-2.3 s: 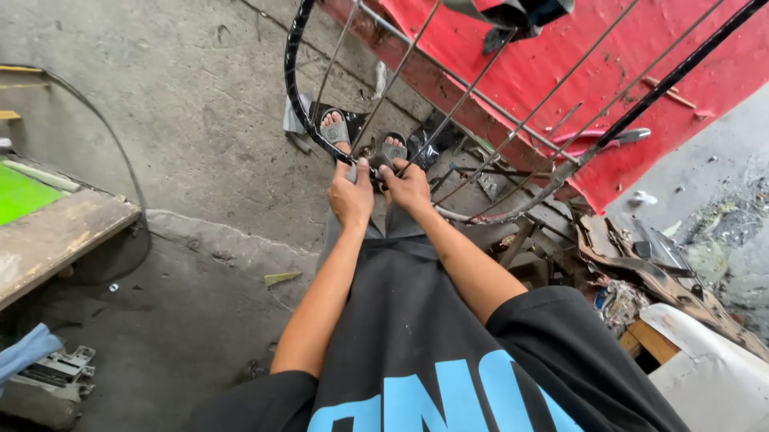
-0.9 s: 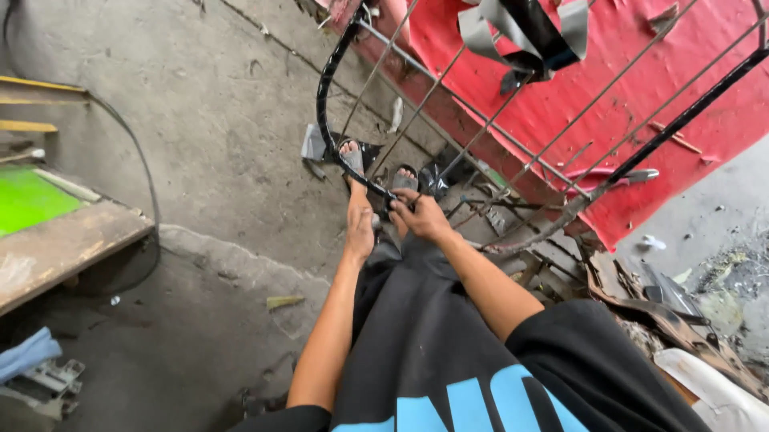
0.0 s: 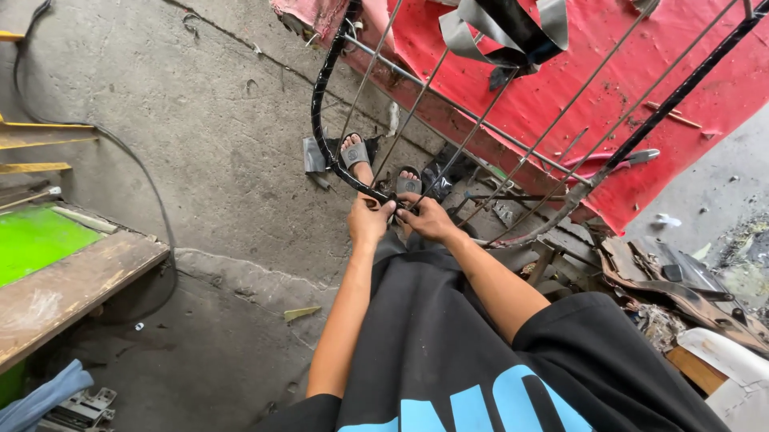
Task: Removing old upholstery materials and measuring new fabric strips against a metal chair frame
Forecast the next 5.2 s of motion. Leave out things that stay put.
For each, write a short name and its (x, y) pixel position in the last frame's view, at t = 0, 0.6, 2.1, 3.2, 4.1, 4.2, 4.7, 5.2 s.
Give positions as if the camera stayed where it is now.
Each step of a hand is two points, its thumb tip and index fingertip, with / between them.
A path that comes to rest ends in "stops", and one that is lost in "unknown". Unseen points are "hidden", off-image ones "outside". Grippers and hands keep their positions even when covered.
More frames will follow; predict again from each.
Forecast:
metal wire chair frame: (511, 102) (509, 100) (501, 94) (486, 97) (485, 102) (479, 105) (485, 92) (484, 90)
black and grey vinyl strip: (387, 208) (384, 206) (394, 225) (403, 184) (390, 225) (399, 224) (408, 190) (398, 206)
left hand: (393, 203)/(378, 204) (386, 212)/(378, 217) (398, 210)/(403, 238) (368, 200)/(367, 197) (384, 240)/(391, 263) (390, 227)/(392, 241) (375, 205)/(371, 208) (393, 201)/(384, 206)
right hand: (399, 211)/(393, 196) (395, 201)/(393, 199) (393, 204)/(387, 191) (395, 208)/(396, 207) (398, 211)/(392, 196) (410, 220)/(403, 201) (399, 219)/(400, 211) (406, 212)/(402, 201)

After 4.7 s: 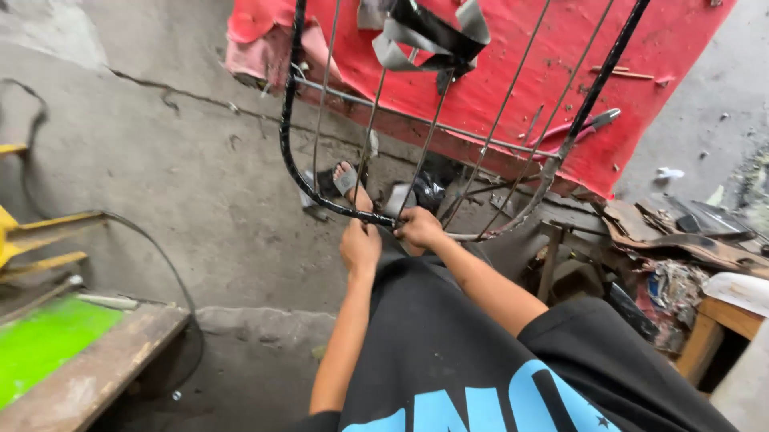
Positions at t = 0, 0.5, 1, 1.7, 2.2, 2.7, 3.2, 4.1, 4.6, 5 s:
metal wire chair frame: (445, 96) (443, 95) (446, 98) (448, 100) (440, 102) (438, 92) (436, 89) (438, 91) (446, 56) (462, 12)
black and grey vinyl strip: (396, 204) (391, 221) (393, 230) (394, 226) (388, 231) (400, 223) (404, 222) (399, 219) (392, 217) hidden
left hand: (369, 226)/(366, 230) (386, 218)/(378, 225) (396, 240)/(402, 246) (402, 223)/(404, 222) (392, 236)/(392, 235) (398, 218)/(400, 232) (398, 216)/(398, 220) (396, 224)/(396, 227) (393, 223)/(384, 233) (352, 68)/(347, 72)
right hand: (395, 233)/(395, 226) (399, 225)/(393, 216) (399, 224)/(398, 221) (403, 214)/(409, 219) (402, 210)/(401, 210) (410, 227)/(402, 222) (399, 228)/(396, 220) (401, 222)/(397, 217) (401, 227)/(402, 218) (409, 226)/(406, 225)

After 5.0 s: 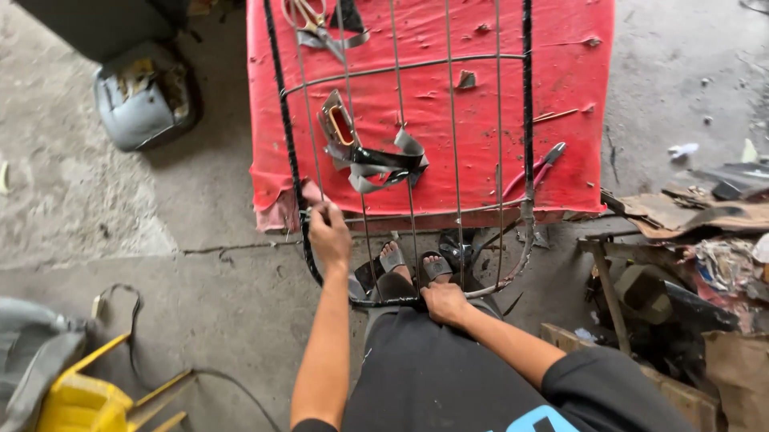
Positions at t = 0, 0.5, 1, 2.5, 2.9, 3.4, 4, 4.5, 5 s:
metal wire chair frame: (406, 126) (407, 135) (412, 180) (422, 202) (410, 211) (403, 193) (420, 201) (429, 201) (420, 201)
black and grey vinyl strip: (382, 160) (365, 163) (385, 325) (432, 308) (431, 292) (425, 278) (430, 316) (444, 293) (438, 282)
left hand: (334, 206)/(333, 207) (336, 155)/(316, 152) (390, 329)/(387, 322) (427, 308)/(427, 307) (427, 282)/(423, 279) (434, 279)/(422, 292) (430, 332)/(450, 352) (425, 278)/(434, 279) (422, 275)/(425, 275)
right hand: (432, 299)/(429, 298) (430, 300)/(429, 294) (428, 301)/(424, 291) (434, 292)/(436, 291) (431, 292)/(433, 297) (427, 300)/(427, 298) (435, 296)/(417, 290) (448, 295)/(431, 290) (436, 284)/(443, 283)

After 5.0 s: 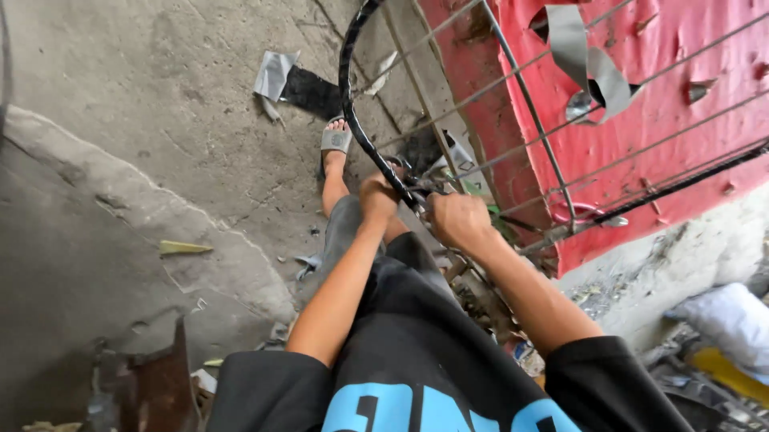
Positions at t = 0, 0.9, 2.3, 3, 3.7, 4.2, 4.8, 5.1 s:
metal wire chair frame: (541, 126) (606, 120) (705, 16) (572, 83) (509, 125) (517, 107) (535, 109) (521, 108)
black and grey vinyl strip: (411, 192) (433, 253) hidden (387, 191) (399, 211) (400, 200) (414, 217) (379, 212)
left hand: (405, 169)/(401, 171) (444, 240)/(435, 253) (394, 185)/(376, 169) (393, 189)/(382, 188) (388, 202)/(384, 207) (395, 199)/(398, 182) (418, 223)/(412, 241) (373, 225)/(372, 246)
right hand: (434, 202)/(438, 209) (561, 215)/(565, 196) (749, 70)/(724, 77) (496, 233)/(494, 223) (399, 218)/(397, 216) (400, 208)/(394, 201) (410, 213)/(406, 189) (399, 216)/(398, 193)

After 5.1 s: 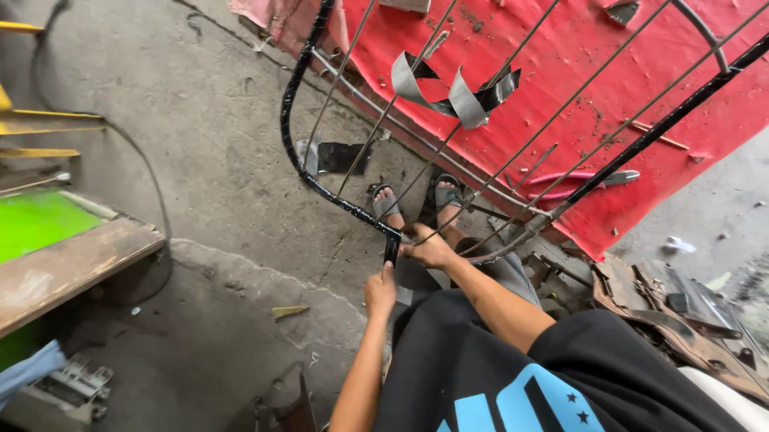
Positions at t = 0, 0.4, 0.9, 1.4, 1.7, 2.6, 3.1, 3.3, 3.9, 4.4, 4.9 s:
metal wire chair frame: (487, 114) (455, 120) (452, 118) (452, 126) (467, 130) (443, 138) (450, 122) (452, 112) (453, 97) (453, 93) (450, 102)
black and grey vinyl strip: (392, 250) (415, 235) (414, 217) (405, 244) (406, 248) (420, 262) (419, 248) (424, 244) (418, 242) stops
left hand: (389, 262)/(395, 281) (408, 230)/(410, 228) (383, 230)/(382, 234) (398, 243)/(400, 259) (404, 261)/(413, 274) (424, 259)/(420, 265) (407, 243)/(406, 244) (431, 230)/(425, 227) (418, 228)/(412, 242) (424, 235)/(419, 245) (415, 239)/(413, 248)
right hand: (403, 249)/(402, 228) (410, 252)/(420, 245) (409, 247)/(411, 240) (410, 246)/(408, 238) (414, 249)/(409, 234) (428, 248)/(443, 228) (427, 248)/(439, 236) (428, 252)/(438, 239) (421, 247)/(427, 242) (419, 247)/(422, 245) (419, 247)/(420, 242)

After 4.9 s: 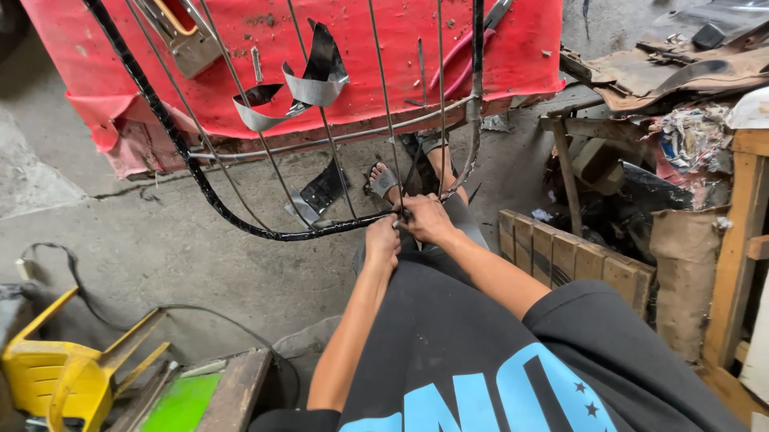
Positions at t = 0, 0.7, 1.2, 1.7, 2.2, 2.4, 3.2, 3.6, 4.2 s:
metal wire chair frame: (318, 96) (354, 120) (357, 117) (359, 112) (318, 43) (317, 18) (302, 17) (333, 84) (345, 107)
black and grey vinyl strip: (400, 218) (418, 216) (411, 205) (423, 207) hidden hidden hidden hidden hidden
black and grey vinyl strip: (261, 108) (261, 108) (261, 108) (261, 108) (261, 108) (261, 108) (265, 128) (356, 264) (412, 213)
left hand: (395, 215)/(399, 223) (421, 217)/(436, 224) (409, 201)/(415, 199) (428, 206)/(428, 202) (361, 244)/(359, 239) (333, 151)/(322, 141) (242, 127)/(252, 110) (349, 269)/(351, 261) (408, 221)/(412, 217)
right hand: (404, 219)/(401, 214) (410, 218)/(405, 203) (416, 207)/(412, 200) (414, 202)/(421, 202) (411, 210)/(411, 204) (414, 210)/(415, 201) (415, 209)/(412, 201) (416, 212)/(410, 201) (410, 208)/(411, 202)

